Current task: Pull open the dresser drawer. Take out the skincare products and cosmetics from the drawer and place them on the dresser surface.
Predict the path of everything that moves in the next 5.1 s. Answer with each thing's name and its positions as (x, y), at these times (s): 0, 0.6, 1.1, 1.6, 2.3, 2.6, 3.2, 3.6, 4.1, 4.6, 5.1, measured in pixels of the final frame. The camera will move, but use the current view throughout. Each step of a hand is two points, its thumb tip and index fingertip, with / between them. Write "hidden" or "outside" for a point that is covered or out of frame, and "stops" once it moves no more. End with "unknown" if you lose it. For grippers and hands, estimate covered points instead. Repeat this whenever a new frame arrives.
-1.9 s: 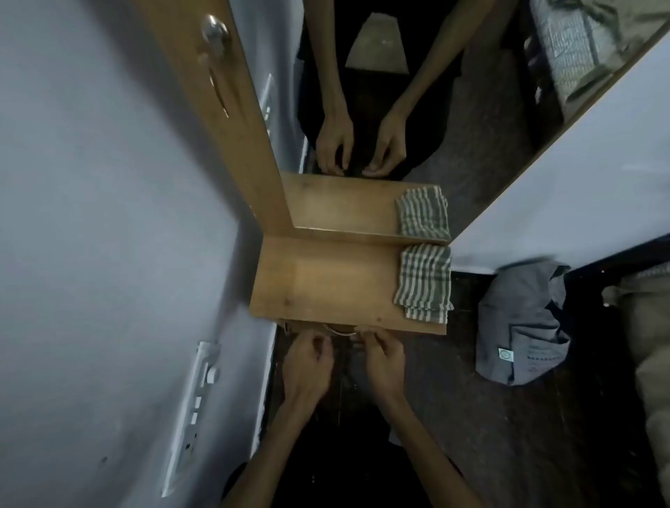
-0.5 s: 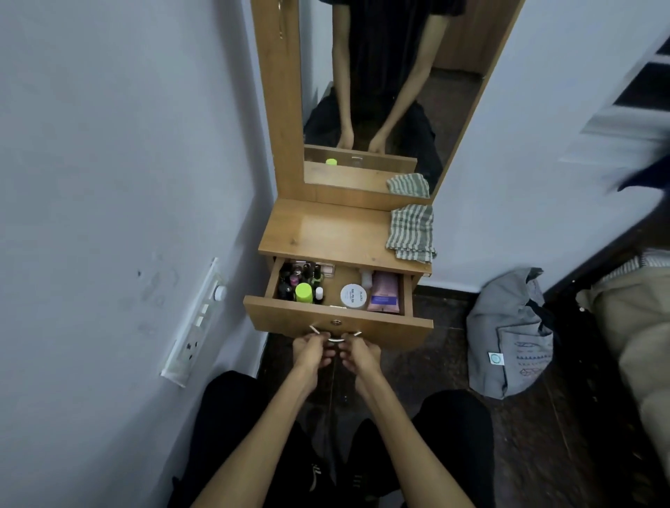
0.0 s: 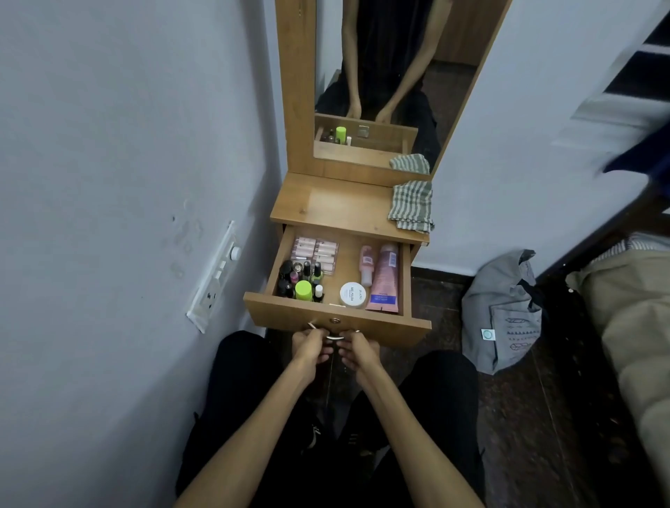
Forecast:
pink Vaseline lotion tube: (385, 279) (385, 279) (385, 279) (385, 279) (385, 279) (382, 292) (380, 294) (380, 268) (401, 262) (435, 186) (407, 163)
small pink bottle with white cap: (366, 265) (366, 265) (366, 265) (366, 265) (366, 265) (367, 268) (365, 266) (361, 261) (353, 249) (368, 199) (372, 183)
left hand: (324, 334)/(327, 335) (323, 349)/(327, 351) (321, 348)/(324, 356) (337, 314)/(337, 321) (369, 273)/(367, 283) (371, 275)/(359, 285) (369, 273)/(354, 283) (368, 262)/(362, 261) (365, 252)/(359, 246) (373, 199)/(368, 185) (374, 176)/(372, 163)
right hand: (343, 336)/(340, 337) (342, 350)/(337, 352) (341, 351)/(337, 358) (356, 320)/(348, 325) (390, 273)/(391, 269) (385, 270)/(397, 272) (370, 274)/(395, 277) (372, 269)/(398, 264) (392, 267)/(408, 256) (407, 196)/(412, 179) (399, 173)/(389, 162)

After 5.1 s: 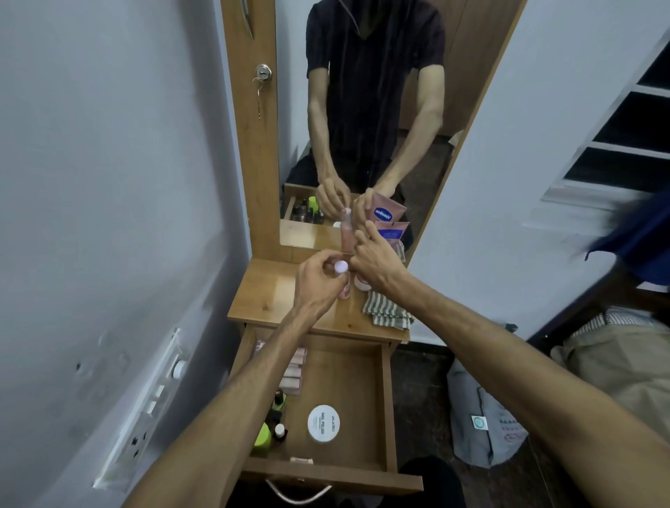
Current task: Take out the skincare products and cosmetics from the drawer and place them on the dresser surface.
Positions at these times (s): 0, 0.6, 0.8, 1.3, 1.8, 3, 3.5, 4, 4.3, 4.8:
pink Vaseline lotion tube: (381, 251) (371, 244) (368, 246) stops
small pink bottle with white cap: (343, 280) (344, 279) (347, 280) (356, 280) (361, 277) (355, 280) stops
round white jar: (323, 423) (323, 423) (323, 423) (323, 423) (323, 423) (323, 423) (325, 412) (354, 326) (352, 314) (353, 314)
left hand: (345, 273)/(343, 258) (345, 272)/(341, 252) (351, 274)/(345, 256) (362, 277)/(356, 261) (365, 278)/(361, 263) (313, 388)/(327, 389) (311, 410)/(321, 402) (339, 329)/(341, 322) (336, 318)/(338, 310) (313, 316)/(323, 310)
right hand: (373, 265)/(362, 253) (370, 252)/(359, 241) (364, 248)/(359, 242) (371, 255)/(347, 230) (372, 268)/(365, 249) (325, 438)/(337, 408) (317, 427)/(330, 410) (343, 335)/(359, 316) (344, 320)/(355, 315) (349, 342)/(350, 335)

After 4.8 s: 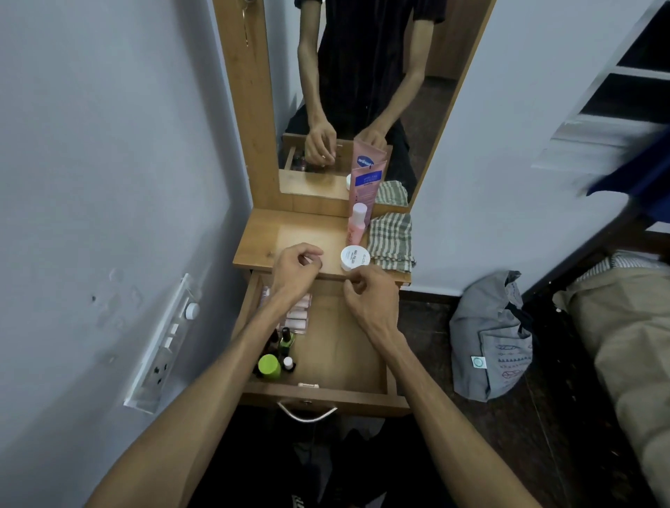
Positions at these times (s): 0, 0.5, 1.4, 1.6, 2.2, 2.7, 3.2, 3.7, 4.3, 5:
clear box of pink press-on nails: (293, 313) (293, 313) (284, 311) (283, 310) (285, 308) (318, 312) (339, 312) (305, 263) (303, 234) (318, 223)
left hand: (314, 261)/(323, 255) (250, 313)/(257, 309) (259, 310)/(265, 304) (257, 309)/(264, 304) (257, 313)/(265, 307) (260, 308)/(266, 305) (281, 297)/(289, 295) (277, 259)/(276, 251) (277, 234)/(280, 227) (297, 228)/(299, 222)
right hand: (349, 284)/(350, 279) (298, 341)/(292, 334) (303, 316)/(301, 322) (301, 317)/(297, 316) (300, 314)/(304, 310) (334, 316)/(338, 312) (360, 313)/(361, 308) (325, 271)/(332, 263) (305, 254)/(313, 241) (305, 250)/(309, 241)

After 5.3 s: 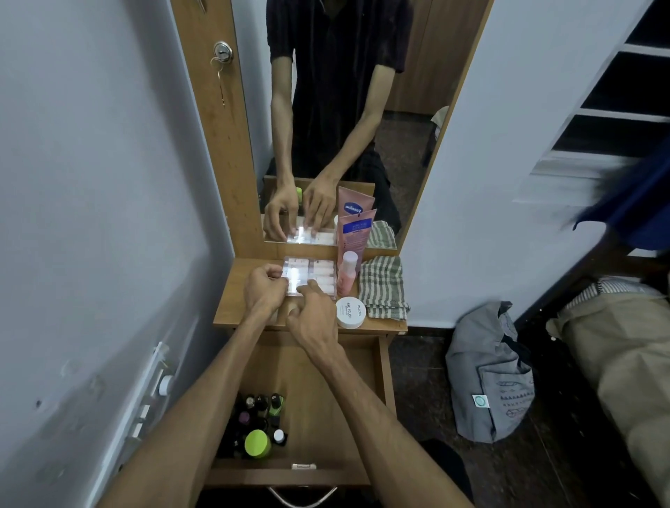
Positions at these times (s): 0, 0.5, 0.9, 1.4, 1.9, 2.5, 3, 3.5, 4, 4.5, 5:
green nail polish with black cap: (275, 405) (275, 405) (275, 405) (280, 401) (283, 357) (264, 283) (274, 261) stops
pale nail polish with black cap: (262, 405) (262, 405) (262, 405) (262, 401) (265, 358) (252, 279) (263, 259) stops
left hand: (283, 283)/(287, 274) (246, 309)/(256, 305) (254, 389)/(260, 383) (264, 409)/(266, 397) (264, 356)/(267, 344) (251, 274)/(256, 264) (263, 251)/(266, 241) (264, 249)/(264, 235) (253, 294)/(261, 294) (252, 421)/(257, 417) (255, 462)/(262, 442)
right hand: (295, 308)/(298, 290) (300, 356)/(292, 349) (277, 410)/(275, 396) (283, 402)/(280, 389) (285, 350)/(285, 346) (266, 274)/(260, 269) (277, 252)/(272, 246) (285, 252)/(279, 237) (270, 302)/(264, 303) (274, 426)/(269, 426) (282, 453)/(277, 442)

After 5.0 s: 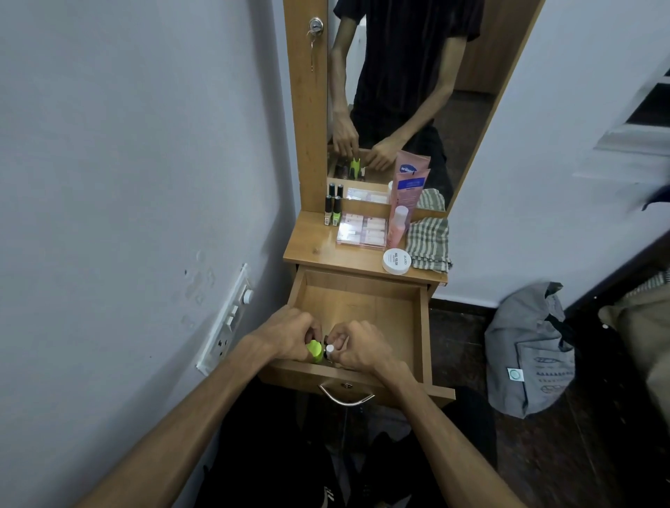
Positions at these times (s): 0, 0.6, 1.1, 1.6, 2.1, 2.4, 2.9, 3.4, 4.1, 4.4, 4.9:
lime green cylindrical container: (315, 350) (318, 349) (349, 330) (324, 238) (303, 199) (305, 204) stops
small dark bottle with white cap: (330, 351) (334, 352) (363, 329) (341, 248) (318, 220) (316, 211) stops
dark dropper bottle with pale label: (315, 342) (315, 342) (315, 342) (315, 342) (315, 342) (315, 342) (315, 342) (315, 342) (315, 341) (316, 342) (321, 308)
slim bottle with square black cap: (328, 342) (328, 342) (328, 342) (328, 342) (328, 342) (328, 342) (328, 342) (328, 342) (327, 340) (328, 341) (331, 313)
left hand: (314, 353)/(319, 343) (316, 355)/(317, 344) (349, 332)/(347, 319) (327, 238)/(324, 227) (307, 197)/(300, 188) (308, 203)/(302, 195) (313, 200)/(306, 193) (302, 211)/(302, 209) (312, 335)/(312, 328) (315, 336)/(316, 329) (320, 305)/(318, 299)
right hand: (333, 355)/(329, 348) (336, 353)/(335, 350) (359, 327)/(363, 325) (338, 242)/(341, 240) (318, 215)/(317, 212) (316, 209)/(319, 209) (317, 199)/(324, 200) (322, 214)/(322, 215) (329, 338)/(328, 328) (330, 342)/(328, 340) (327, 311)/(335, 308)

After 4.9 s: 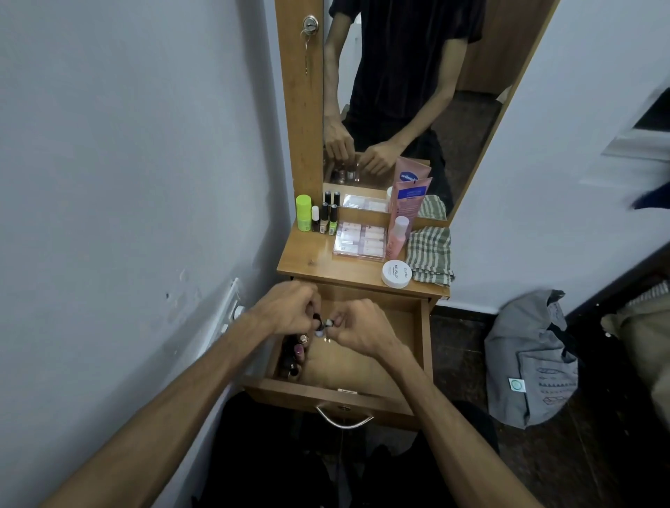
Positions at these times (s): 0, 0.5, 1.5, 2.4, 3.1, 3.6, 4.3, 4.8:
dark dropper bottle with pale label: (317, 325) (301, 238) (301, 227) stops
slim bottle with square black cap: (328, 330) (312, 243) (311, 223) stops
cosmetic tube with shiny metallic cap: (304, 339) (304, 339) (304, 339) (304, 339) (303, 338) (310, 335) (307, 334) (315, 302)
black lipstick tube: (291, 338) (291, 338) (291, 338) (291, 338) (295, 330) (297, 324) (299, 324) (304, 296)
left hand: (315, 324)/(313, 317) (301, 236)/(299, 231) (300, 224)/(298, 218) (284, 312)/(297, 313) (292, 326)/(293, 321) (303, 318)/(296, 311) (294, 326)/(294, 318) (303, 301)/(305, 295)
right hand: (324, 330)/(332, 327) (313, 242)/(314, 237) (308, 225)/(311, 215) (318, 320)/(309, 319) (312, 344)/(306, 339) (316, 337)/(317, 334) (311, 336)/(308, 330) (316, 304)/(317, 299)

